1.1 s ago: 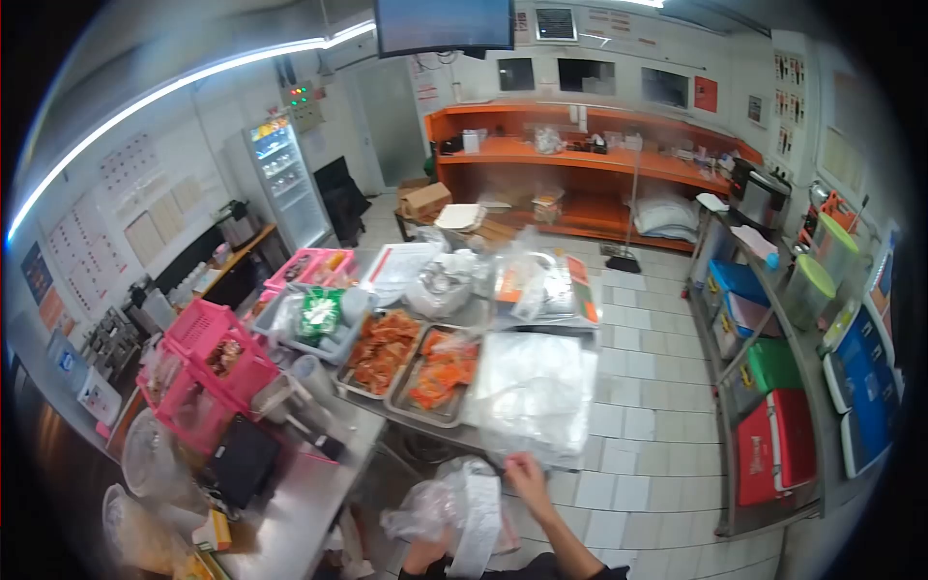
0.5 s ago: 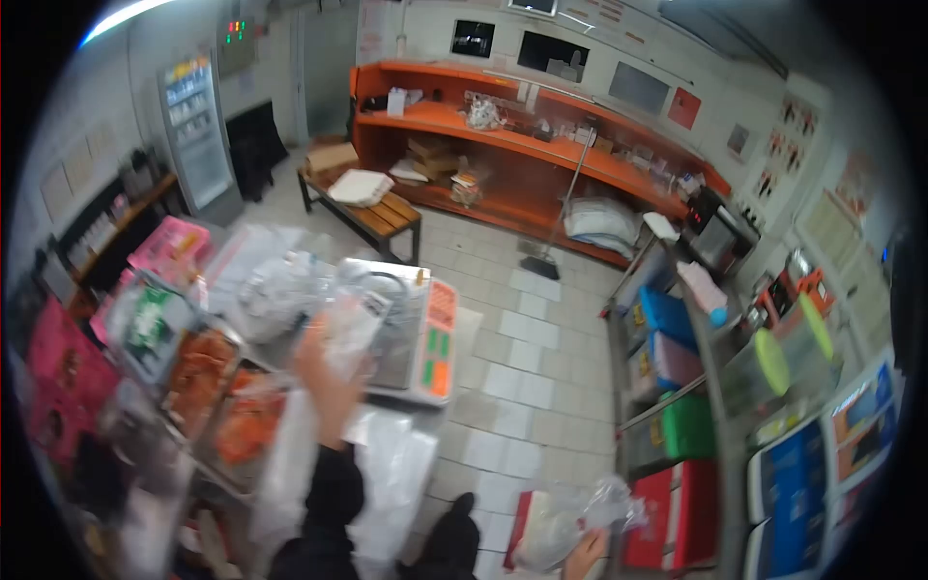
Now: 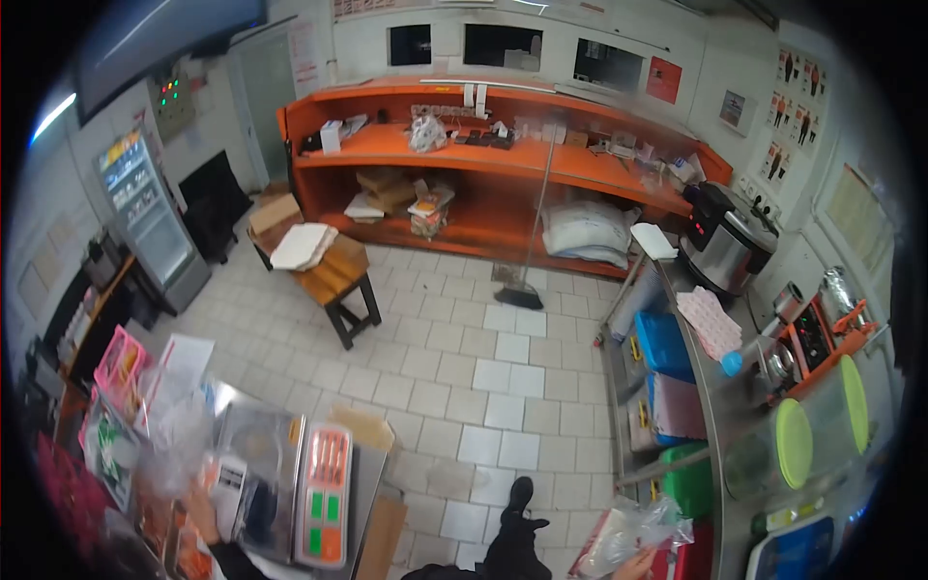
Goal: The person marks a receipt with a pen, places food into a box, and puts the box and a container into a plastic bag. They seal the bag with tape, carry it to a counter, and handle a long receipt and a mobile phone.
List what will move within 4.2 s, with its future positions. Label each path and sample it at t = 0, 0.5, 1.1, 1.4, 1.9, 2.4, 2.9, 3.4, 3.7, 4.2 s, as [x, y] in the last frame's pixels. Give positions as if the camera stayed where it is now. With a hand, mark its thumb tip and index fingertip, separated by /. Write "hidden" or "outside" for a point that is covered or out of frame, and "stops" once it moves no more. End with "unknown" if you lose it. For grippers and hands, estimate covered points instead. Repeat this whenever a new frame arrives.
clear plastic bag with food box and container: [626, 539] [611, 313] [553, 193] [537, 168] [547, 162] [547, 140] stops
clear plastic bag with orange food pack and receipt: [210, 490] [282, 417] [454, 173] [496, 152] [523, 141] [523, 132] stops
pair of white order receipts: [476, 97] [476, 97] [476, 97] [476, 97] [476, 97] [476, 97] [474, 107] [476, 83] [457, 119] [465, 111]
left hand: [200, 489]/[192, 480] [281, 388]/[270, 392] [445, 160]/[447, 169] [498, 142]/[501, 148] [527, 131]/[531, 132] [485, 135]/[487, 133] [480, 138]/[477, 138] [480, 103]/[475, 103] [454, 136]/[452, 138] [500, 119]/[507, 126]
right hand: [644, 545]/[651, 537] [629, 310]/[630, 309] [565, 180]/[559, 183] [547, 159]/[542, 161] [552, 152]/[553, 152] [503, 143]/[511, 141] [512, 138]/[513, 144] [523, 134]/[522, 135] [526, 138]/[526, 140] [502, 121]/[500, 124]

